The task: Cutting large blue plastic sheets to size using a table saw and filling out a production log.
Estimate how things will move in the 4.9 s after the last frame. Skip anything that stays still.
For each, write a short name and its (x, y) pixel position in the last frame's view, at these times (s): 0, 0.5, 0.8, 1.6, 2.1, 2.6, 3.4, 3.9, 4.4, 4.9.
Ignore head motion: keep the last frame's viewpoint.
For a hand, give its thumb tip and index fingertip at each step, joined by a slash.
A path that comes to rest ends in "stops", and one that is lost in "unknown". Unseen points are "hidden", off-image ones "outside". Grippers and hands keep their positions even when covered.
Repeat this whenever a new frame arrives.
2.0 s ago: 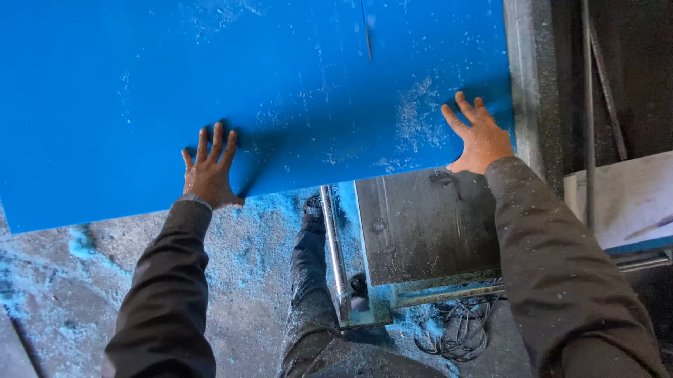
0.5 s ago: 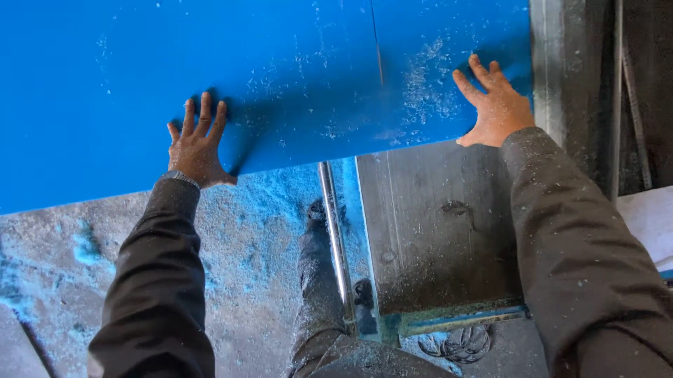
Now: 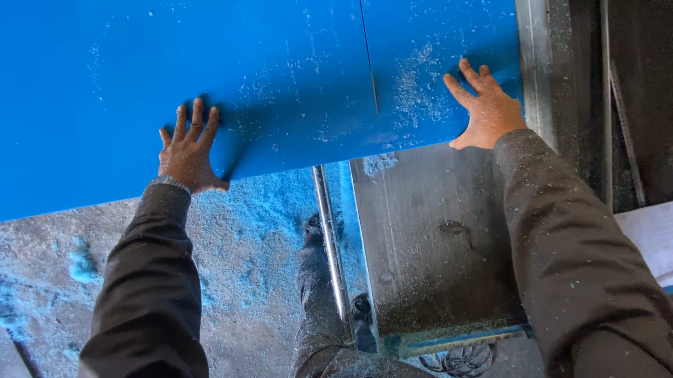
large blue plastic sheet: (210, 89) (196, 101) (200, 98) (132, 66) outside (146, 7) outside outside outside outside
blue plastic strip: hidden hidden (451, 79) outside outside hidden hidden hidden hidden hidden
left hand: (228, 194)/(216, 109) (225, 190)/(216, 105) (219, 185)/(213, 100) (218, 172)/(199, 111) (90, 196)/(87, 183) outside outside outside outside outside
right hand: (457, 148)/(445, 77) (457, 147)/(448, 78) (467, 131)/(457, 64) (444, 299)/(466, 278) (343, 277)/(359, 264) (250, 162)/(252, 170) (235, 157)/(253, 164) (220, 150)/(238, 159) (209, 175)/(228, 184) (226, 205)/(232, 214)

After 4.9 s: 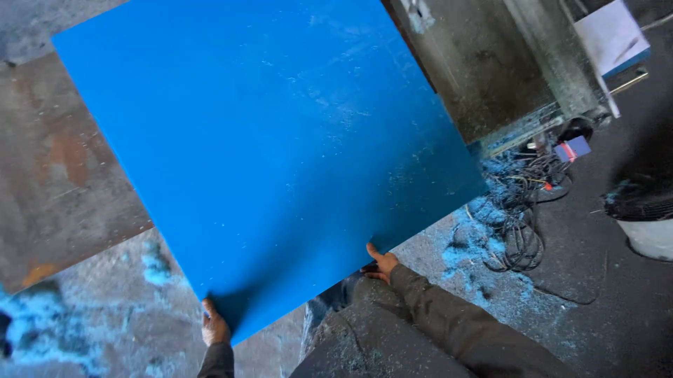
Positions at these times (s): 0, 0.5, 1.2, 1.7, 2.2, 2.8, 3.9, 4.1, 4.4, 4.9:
large blue plastic sheet: (271, 142) (305, 143) (341, 159) (341, 150) (351, 150) (363, 137) (354, 125) (359, 118) (348, 131) (369, 95)
left hand: (205, 299)/(212, 308) (232, 310)/(230, 326) (223, 298)/(235, 320) (218, 287)/(225, 283) (231, 279)/(235, 290) (243, 263)/(250, 275) (240, 253)/(247, 271) (242, 247)/(244, 263) (316, 181)/(283, 168) (358, 142)/(321, 116)
right hand: (369, 245)/(369, 252) (392, 261)/(391, 266) (528, 168)/(524, 172) (532, 174)/(536, 201) (549, 189)/(543, 191) (548, 160)/(553, 171) (544, 164)/(545, 145) (553, 155)/(552, 172) (559, 195)/(583, 203) (514, 201)/(510, 213)

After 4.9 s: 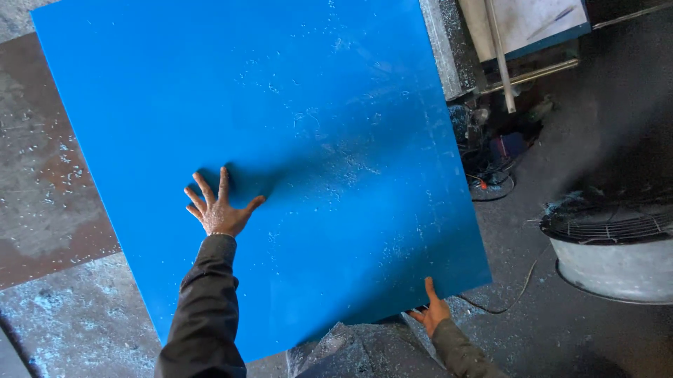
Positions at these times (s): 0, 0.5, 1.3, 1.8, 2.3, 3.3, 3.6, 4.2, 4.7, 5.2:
large blue plastic sheet: (268, 163) (270, 163) (275, 161) (272, 161) (275, 157) (260, 151) (245, 151) (270, 145) (284, 139) (274, 136)
left hand: (264, 202)/(224, 168) (267, 202)/(226, 168) (265, 199)/(225, 167) (262, 197)/(220, 166) (289, 311)/(267, 275) (287, 323)/(277, 272) (288, 318)/(275, 268) (282, 311)/(273, 254) (280, 301)/(274, 244) (277, 292)/(270, 234)
right hand: (429, 278)/(429, 282) (431, 279)/(431, 286) (435, 276)/(435, 285) (430, 280)/(431, 285) (434, 290)/(434, 250) (447, 261)/(427, 213) (444, 248)/(420, 200) (447, 246)/(425, 197) (446, 243)/(429, 194) (442, 228)/(423, 179)

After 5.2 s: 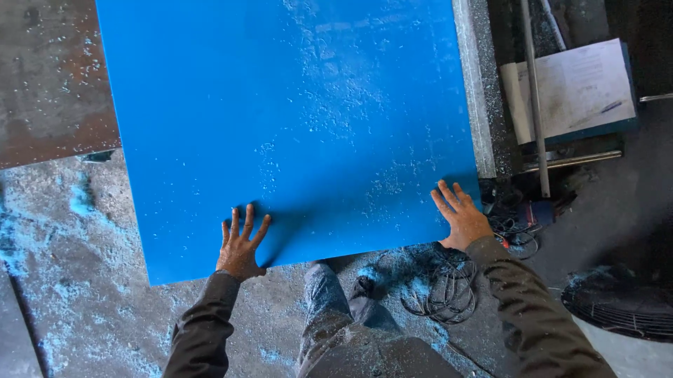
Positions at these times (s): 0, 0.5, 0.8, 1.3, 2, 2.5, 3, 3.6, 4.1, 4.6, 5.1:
large blue plastic sheet: (294, 121) (294, 122) (297, 122) (296, 117) (291, 100) (279, 93) (289, 96) (298, 88) (302, 83) (304, 80) (300, 86)
left hand: (266, 274)/(270, 216) (266, 269)/(270, 210) (265, 264)/(269, 205) (257, 244)/(264, 186) (268, 219)/(267, 158) (274, 210)/(266, 148) (279, 200)/(269, 139) (255, 184)/(236, 129) (260, 185)/(242, 127) (261, 177)/(240, 120) (260, 175)/(240, 117)
right hand: (439, 243)/(431, 191) (439, 235)/(431, 184) (438, 232)/(429, 181) (432, 217)/(424, 166) (442, 172)/(428, 119) (436, 143)/(422, 94) (444, 130)/(429, 79) (443, 126)/(430, 72) (448, 123)/(432, 65) (450, 113)/(434, 55) (452, 115)/(438, 57)

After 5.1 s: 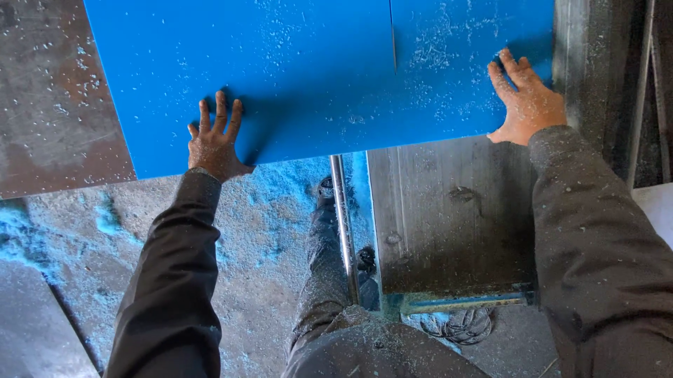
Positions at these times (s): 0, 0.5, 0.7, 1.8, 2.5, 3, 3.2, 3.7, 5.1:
large blue plastic sheet: (316, 76) (313, 85) (297, 86) (250, 69) (164, 15) outside outside (259, 13) outside
blue plastic strip: hidden hidden (479, 83) (492, 22) hidden hidden hidden hidden hidden
left hand: (255, 172)/(239, 102) (255, 168)/(242, 96) (254, 165)/(243, 91) (249, 160)/(234, 89) (183, 151)/(154, 78) (125, 64)/(102, 40) (100, 77)/(36, 40) (113, 84)/(53, 48) (136, 149)/(85, 137)
right hand: (491, 138)/(492, 66) (493, 136)/(496, 64) (497, 133)/(499, 63) (532, 168)/(535, 145) (325, 243)/(330, 225) (295, 133)/(333, 122) (319, 127)/(369, 136) (300, 199)/(344, 201) (361, 173)/(392, 182)

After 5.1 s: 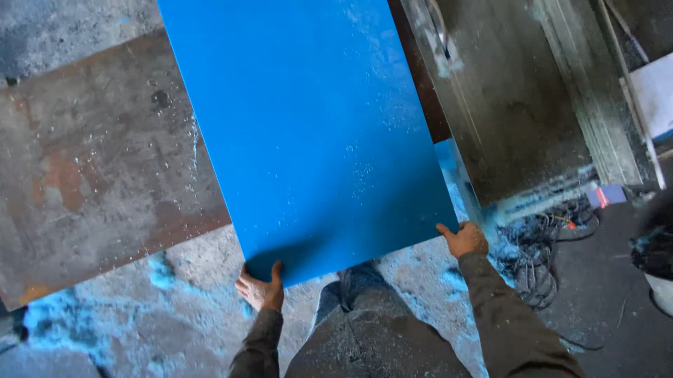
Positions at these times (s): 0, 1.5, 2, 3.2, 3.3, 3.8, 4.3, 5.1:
large blue plastic sheet: (310, 126) (326, 155) (326, 158) (412, 205) (408, 207) (415, 202) (399, 195) (421, 167)
left hand: (278, 262)/(243, 264) (302, 305)/(266, 309) (262, 280)/(265, 287) (340, 332)/(332, 314) (340, 320)/(333, 313) (343, 315)/(343, 316) (341, 311)/(339, 311) (346, 182)/(308, 176)
right hand: (439, 227)/(464, 226) (479, 269)/(482, 269) (463, 210)/(467, 220) (562, 272)/(564, 292) (561, 269)/(565, 289) (560, 259)/(561, 275) (551, 246)/(550, 246) (499, 311)/(489, 318)

